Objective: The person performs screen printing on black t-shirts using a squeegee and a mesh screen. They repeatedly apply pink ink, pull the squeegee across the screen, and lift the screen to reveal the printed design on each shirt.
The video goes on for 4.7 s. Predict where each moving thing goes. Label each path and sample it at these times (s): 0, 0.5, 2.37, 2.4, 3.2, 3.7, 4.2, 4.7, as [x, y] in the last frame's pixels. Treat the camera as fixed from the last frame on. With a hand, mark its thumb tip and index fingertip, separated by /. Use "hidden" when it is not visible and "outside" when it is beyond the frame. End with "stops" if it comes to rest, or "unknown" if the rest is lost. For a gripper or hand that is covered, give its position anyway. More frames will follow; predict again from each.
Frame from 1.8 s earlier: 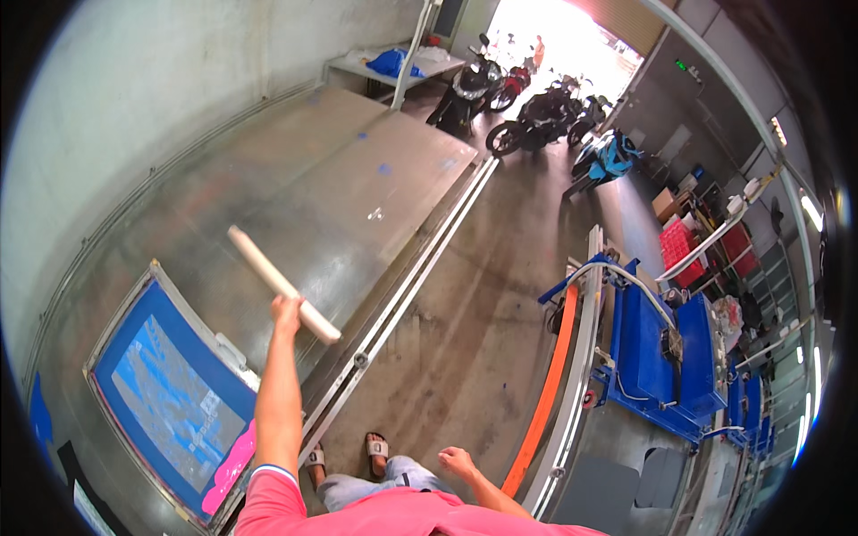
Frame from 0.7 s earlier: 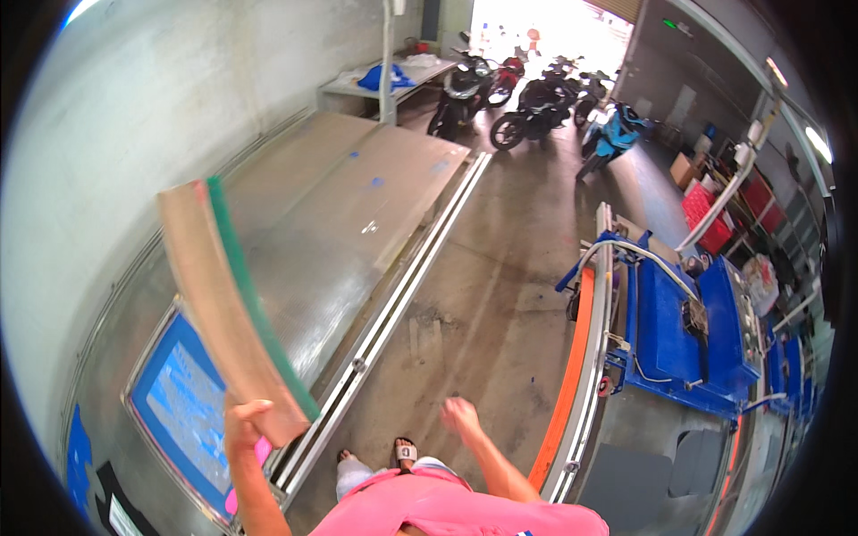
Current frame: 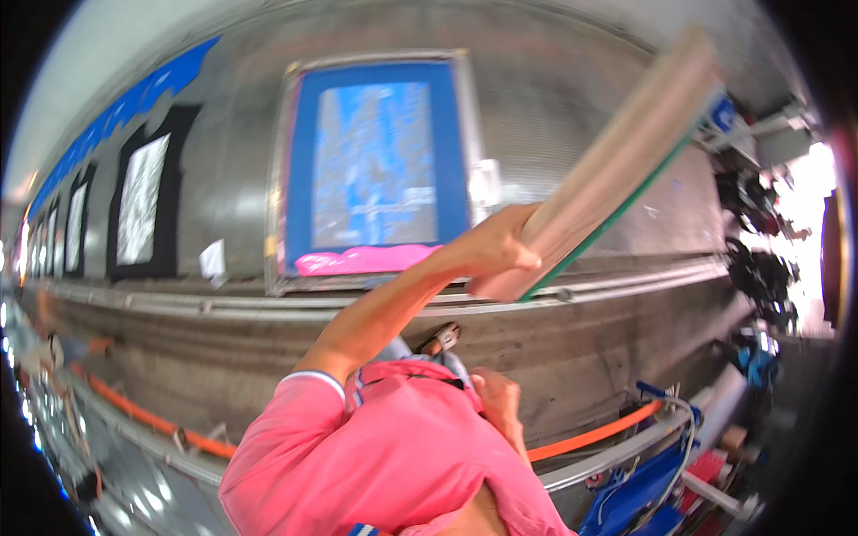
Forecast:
wooden squeegee with green blade: [603, 174] [375, 238] [380, 248] [380, 248] [377, 159] [372, 77] [375, 77] [372, 122]
left hand: [539, 264]/[557, 218] [315, 249]/[339, 233] [314, 256]/[320, 253] [316, 253]/[322, 250] [313, 167]/[318, 167] [315, 87]/[318, 85] [315, 87]/[316, 84] [310, 132]/[319, 122]
right hand: [483, 374]/[482, 366] [478, 237]/[475, 220] [469, 239]/[460, 235] [468, 237]/[460, 233] [460, 151]/[456, 147] [446, 72]/[439, 68] [445, 71]/[440, 69] [450, 118]/[440, 112]

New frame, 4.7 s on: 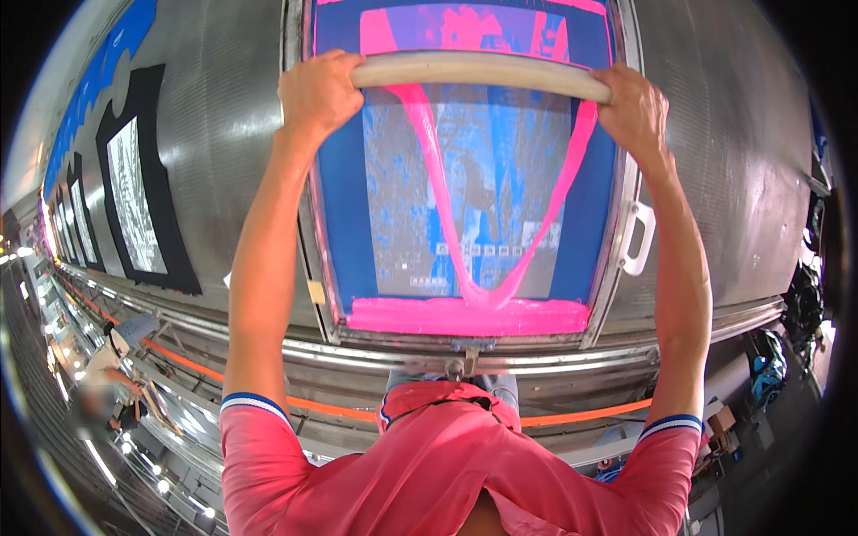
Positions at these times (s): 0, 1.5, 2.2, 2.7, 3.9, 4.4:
wooden squeegee with green blade: [472, 70] [475, 151] [464, 9] [471, 275] [458, 311] [460, 311]
metal-framed blue mesh printing screen: [465, 161] [465, 161] [465, 161] [465, 161] [455, 136] [460, 129]
left hand: [348, 80]/[363, 58] [355, 163]/[366, 148] [337, 23]/[349, 10] [356, 274]/[368, 246] [431, 317]/[440, 304] [433, 314]/[441, 303]
right hand: [612, 95]/[595, 73] [620, 171]/[600, 151] [605, 31]/[584, 12] [582, 287]/[571, 259] [639, 174]/[631, 176] [649, 174]/[640, 176]

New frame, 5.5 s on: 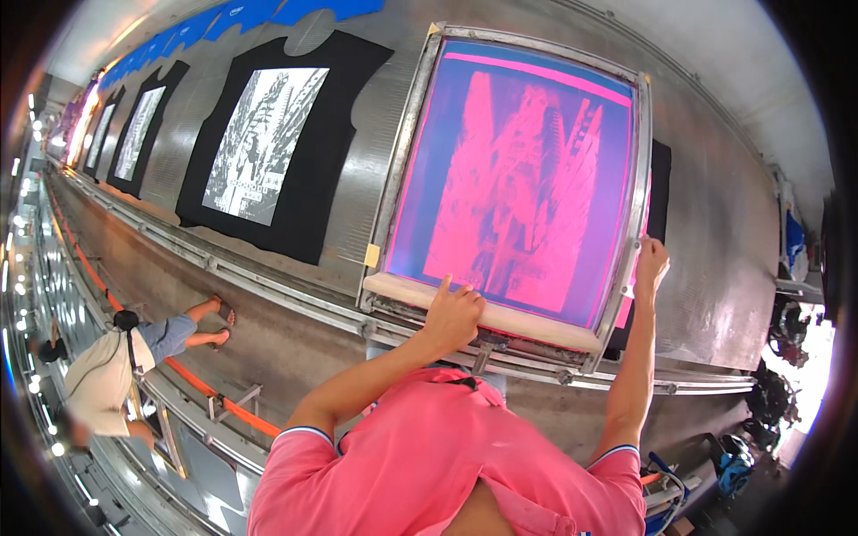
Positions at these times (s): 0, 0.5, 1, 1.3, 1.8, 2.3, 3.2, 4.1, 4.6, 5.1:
wooden squeegee with green blade: [480, 314] [448, 304] [445, 262] [463, 190] [498, 66] [478, 175] [347, 280] [236, 241] [229, 236] [232, 235]
metal-framed blue mesh printing screen: [512, 192] [476, 182] [477, 176] [470, 185] [475, 183] [477, 189] [395, 156] [284, 141] [279, 138] [280, 146]
left hand: [469, 315]/[477, 303] [430, 308]/[442, 292] [416, 258]/[418, 255] [429, 182]/[433, 185] [483, 62]/[492, 62] [458, 172]/[471, 160] [339, 287]/[348, 268] [213, 236]/[223, 228] stops
right hand: [645, 238]/[642, 241] [609, 206]/[606, 214] [591, 202]/[586, 209] [590, 219]/[588, 226] [599, 231]/[595, 233] [603, 226]/[598, 228] [540, 165]/[539, 173] [351, 158]/[352, 169] [339, 155]/[344, 165] [342, 156]/[346, 166]

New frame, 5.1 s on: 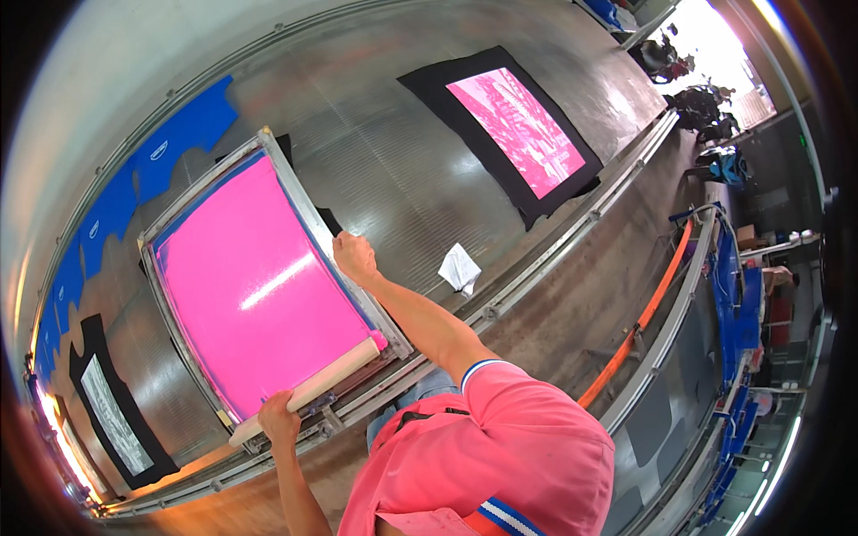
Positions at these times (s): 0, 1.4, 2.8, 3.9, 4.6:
wooden squeegee with green blade: [308, 391] [298, 402] [293, 408] [302, 387] [303, 369]
left hand: [288, 408]/[289, 395] [316, 396]/[308, 383] [321, 414]/[307, 399] [333, 374]/[323, 368] [302, 380]/[295, 369]
right hand: [335, 239]/[342, 245] [543, 236]/[546, 233] [544, 249]/[545, 249] [545, 233]/[546, 233] [328, 372]/[316, 354]

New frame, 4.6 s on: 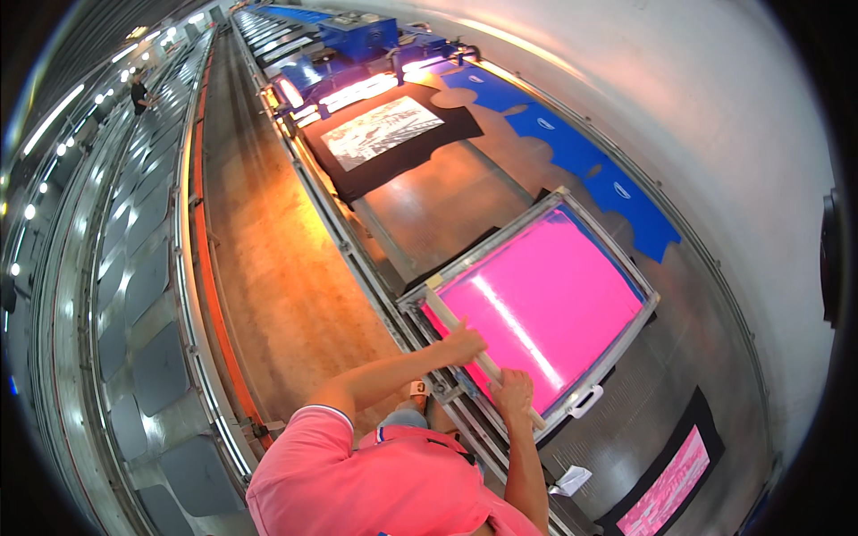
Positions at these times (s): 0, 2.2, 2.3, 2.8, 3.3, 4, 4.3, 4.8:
wooden squeegee with green blade: [484, 359] [480, 372] [486, 365] [474, 353] [462, 370] [573, 286] [600, 253] [580, 272]
left hand: [470, 357]/[478, 349] [406, 226]/[409, 217] [451, 308]/[466, 288] [463, 341]/[469, 342] [446, 349]/[462, 352] [556, 268]/[561, 270] [565, 221]/[567, 221] [541, 233]/[552, 234]
right hand: [489, 384]/[504, 373] [476, 380]/[484, 378] [480, 370]/[487, 368] [593, 374]/[604, 378] [588, 378]/[586, 381] [608, 330]/[609, 327] [635, 297]/[636, 296] [619, 320]/[619, 312]

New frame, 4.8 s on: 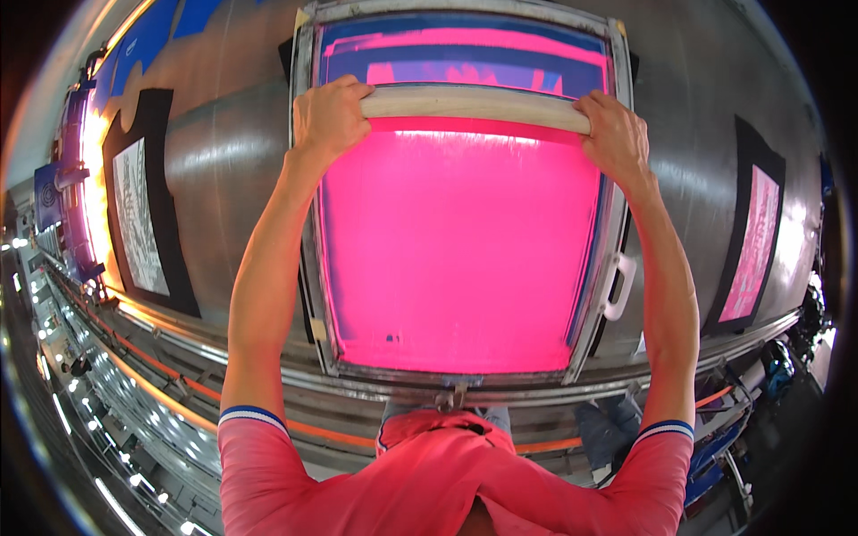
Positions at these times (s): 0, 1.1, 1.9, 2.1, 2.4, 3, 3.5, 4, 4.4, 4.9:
wooden squeegee with green blade: [466, 105] [448, 372] [464, 57] [461, 140] [454, 306] [455, 341] [456, 350] [454, 348] [456, 346] [417, 363]
metal-framed blue mesh printing screen: [460, 198] [460, 198] [460, 198] [460, 198] [460, 198] [460, 198] [463, 188] [460, 189] [462, 190] [438, 179]
left hand: [351, 114]/[368, 89] [361, 358]/[374, 343] [349, 72]/[366, 57] [352, 149]/[365, 123] [357, 308]/[372, 281] [384, 351]/[379, 330] [434, 353]/[439, 339] [429, 350]/[435, 338] [428, 352]/[437, 337] [392, 363]/[397, 354]
right hand: [593, 125]/[583, 109] [552, 376]/[541, 360] [596, 83]/[574, 64] [593, 165]/[571, 137] [563, 316]/[552, 292] [561, 327]/[574, 292] [622, 234]/[622, 226] [627, 231]/[624, 224] [629, 226]/[629, 224] [633, 239]/[633, 236]

